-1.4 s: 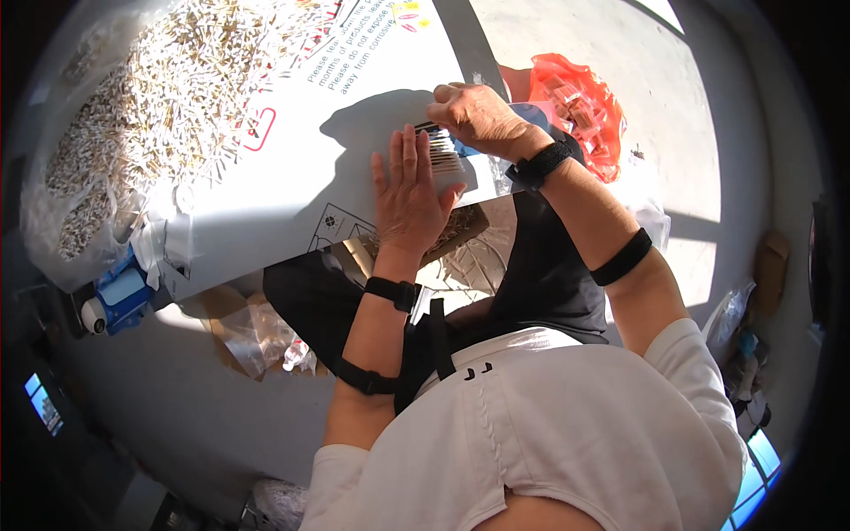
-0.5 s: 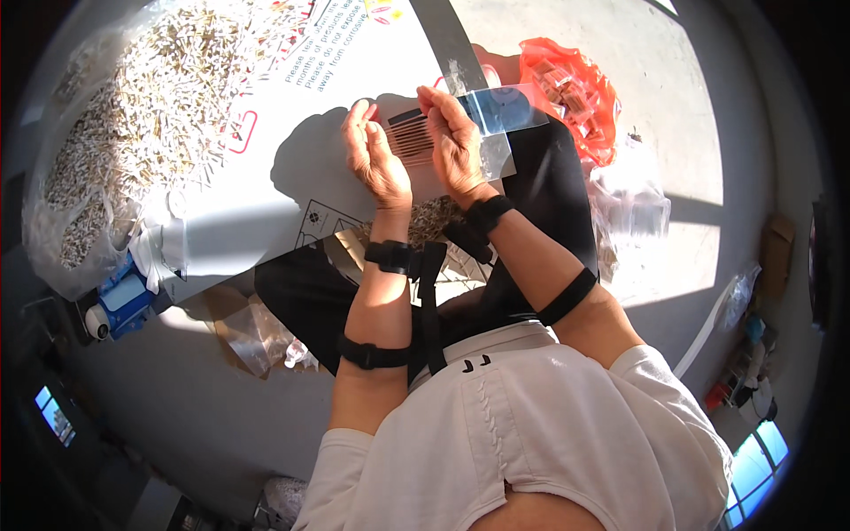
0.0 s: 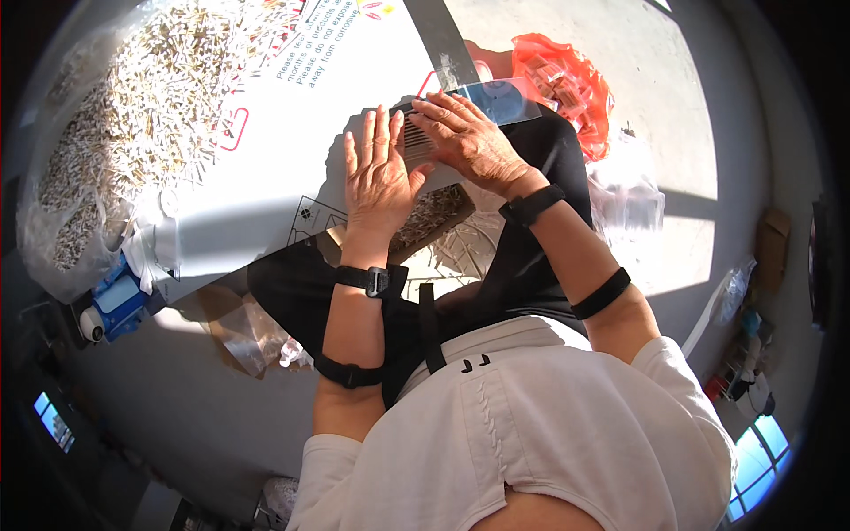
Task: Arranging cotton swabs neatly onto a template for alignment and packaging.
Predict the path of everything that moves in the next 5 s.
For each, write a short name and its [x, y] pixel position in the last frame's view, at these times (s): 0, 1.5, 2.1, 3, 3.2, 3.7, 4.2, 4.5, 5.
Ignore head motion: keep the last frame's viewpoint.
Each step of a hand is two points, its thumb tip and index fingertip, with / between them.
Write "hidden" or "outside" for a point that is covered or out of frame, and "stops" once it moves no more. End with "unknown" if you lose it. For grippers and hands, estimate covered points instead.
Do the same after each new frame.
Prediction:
row of cotton swabs: [405, 137] [409, 129] [409, 128] [419, 124] [421, 123] [435, 113] [447, 111] [453, 110] [465, 110]
small clear plastic sleeve: [499, 101] [499, 101] [499, 101] [499, 101] [499, 98] [489, 98] stops
right hand: [433, 157]/[413, 114] [446, 128]/[441, 129] [445, 136]/[441, 138] [453, 126]/[460, 122] [481, 108]/[489, 108] [455, 103]/[460, 108] [471, 106]/[478, 105] [470, 107]/[479, 106] [491, 100]/[496, 105]

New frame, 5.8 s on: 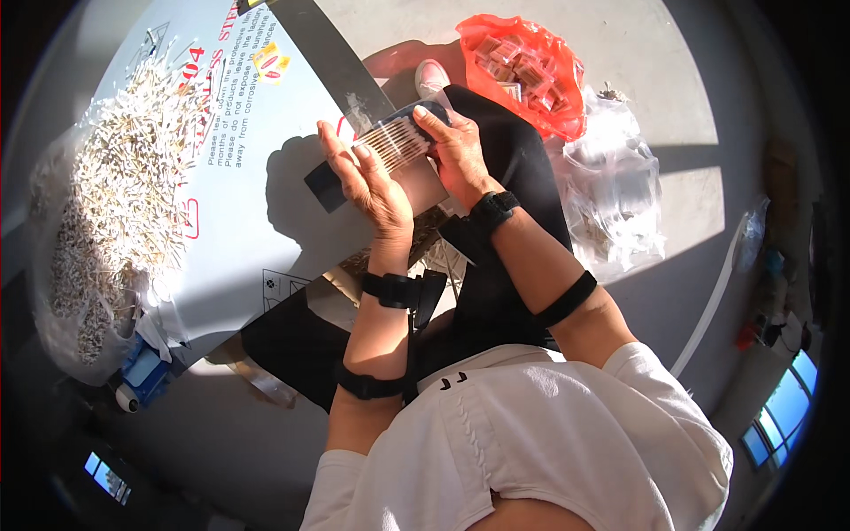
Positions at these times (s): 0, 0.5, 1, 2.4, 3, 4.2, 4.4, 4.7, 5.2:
yellow paper label: [275, 70] [275, 70] [275, 70] [275, 70] [275, 70] [275, 70] [276, 66] [281, 62] [334, 39]
left hand: [359, 144]/[322, 124] [430, 165]/[385, 115] [427, 172]/[392, 116] [338, 153]/[316, 120] [354, 132]/[305, 110] [268, 75]/[257, 64] [261, 71]/[252, 56] [278, 63]/[266, 45] [316, 77]/[318, 37]
right hand: [415, 109]/[411, 114] [415, 119]/[415, 124] [411, 136]/[417, 137] [410, 111]/[405, 120] [409, 112]/[403, 120] [427, 110]/[417, 121] [430, 111]/[422, 122] [459, 94]/[452, 92] [359, 34]/[371, 39]

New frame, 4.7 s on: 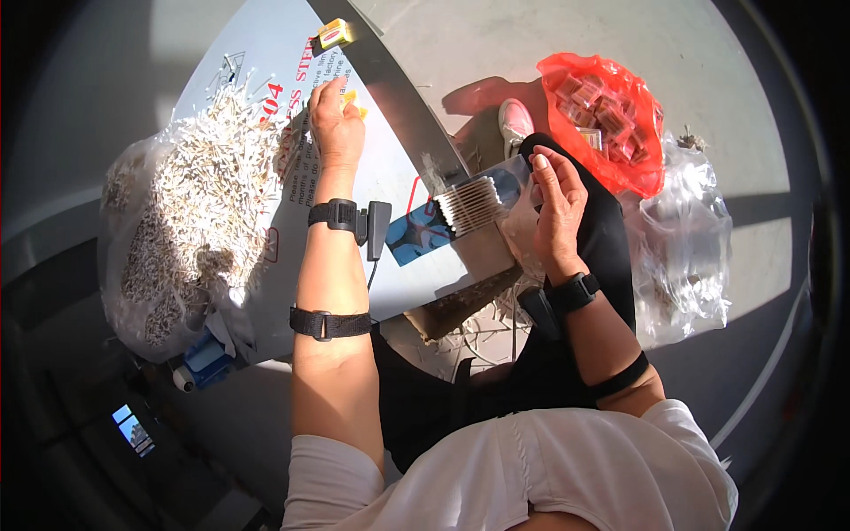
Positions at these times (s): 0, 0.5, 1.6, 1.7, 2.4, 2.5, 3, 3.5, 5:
yellow paper label: [347, 98] hidden [432, 221] [437, 218] [461, 199] [462, 199] [468, 206] stops
yellow paper label: [359, 113] [411, 92] [399, 110] stops
left hand: [359, 105]/[346, 86] [397, 123]/[396, 83] [426, 210]/[424, 224] [427, 211]/[425, 225] [437, 200]/[438, 211] [440, 199]/[439, 212] [453, 202]/[414, 183] [479, 222]/[421, 186] [476, 226]/[420, 191]
right hand: [535, 158]/[529, 151] [437, 82]/[450, 86] [498, 175]/[500, 176] [495, 174]/[495, 178] [486, 172]/[484, 181] [489, 168]/[486, 182] [492, 161]/[486, 179] [481, 166]/[480, 181] [484, 163]/[480, 181]

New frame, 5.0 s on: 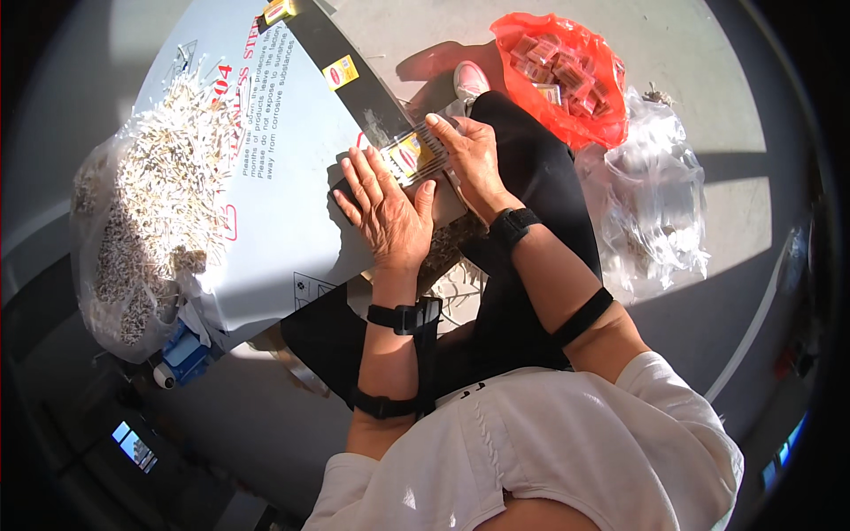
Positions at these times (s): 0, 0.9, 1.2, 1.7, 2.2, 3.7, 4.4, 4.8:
left hand: [427, 180]/[367, 150] [223, 194]/[213, 188] [219, 151]/[208, 126] [229, 180]/[227, 165] [277, 217]/[238, 211] [264, 200]/[243, 184] [258, 208]/[239, 200] [322, 219]/[296, 217]
right hand: [430, 116]/[427, 134] [393, 186]/[396, 182] [368, 210]/[367, 207] [361, 212]/[361, 208] [301, 184]/[304, 151] [316, 178]/[311, 168] [305, 149]/[305, 146] [320, 166]/[319, 158]

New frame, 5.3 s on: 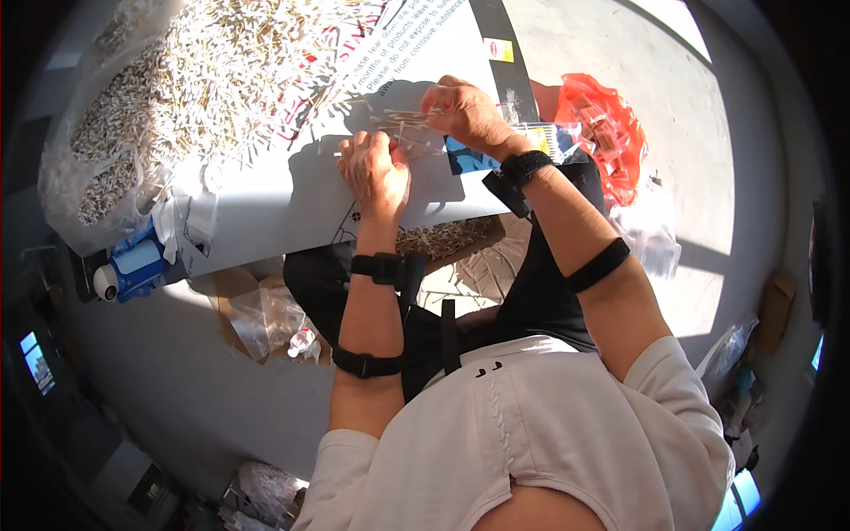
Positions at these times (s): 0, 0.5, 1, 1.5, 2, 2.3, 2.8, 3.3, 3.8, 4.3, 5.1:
row of cotton swabs: [408, 131] [408, 133] [410, 129] [408, 126] [420, 129] [425, 134] [430, 140] [424, 148] [441, 146] stops
left hand: [396, 151]/[390, 148] [422, 189]/[419, 186] [436, 178]/[407, 157] [417, 169]/[416, 157] [429, 154]/[399, 109] [447, 162]/[412, 112] [451, 157]/[412, 113] [387, 154]/[389, 144] [466, 180]/[444, 127] [430, 130]/[399, 98] [451, 160]/[426, 120]
right hand: [430, 118]/[428, 109] [429, 102]/[432, 97] [476, 222]/[482, 217] [462, 201]/[461, 194] [449, 132]/[449, 127] [454, 130]/[451, 130] [458, 126]/[450, 122] [461, 130]/[456, 105] [468, 118]/[459, 101] [466, 112]/[457, 94] [451, 114]/[454, 113]

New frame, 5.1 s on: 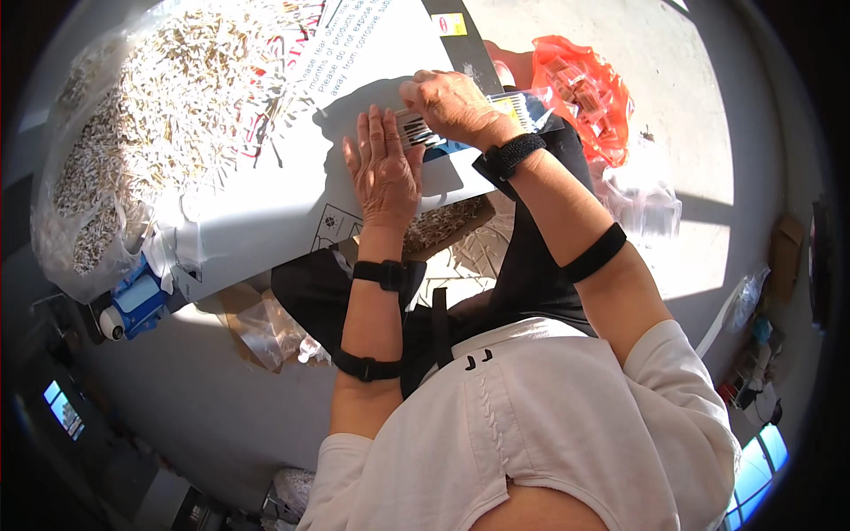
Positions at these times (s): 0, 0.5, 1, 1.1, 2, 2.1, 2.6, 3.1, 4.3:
left hand: [421, 147]/[387, 111] [380, 123]/[343, 100] [437, 157]/[396, 110] [437, 158]/[398, 109] [435, 156]/[404, 110] [408, 139]/[372, 101] [401, 129]/[366, 99] [401, 143]/[376, 115] [360, 86]/[360, 83]
right hand: [413, 100]/[416, 98] [427, 109]/[423, 85] [444, 150]/[440, 144] [445, 150]/[442, 147] [443, 127]/[435, 117] [441, 115]/[432, 94] [445, 113]/[436, 90] [455, 117]/[443, 94] [459, 112]/[442, 97]

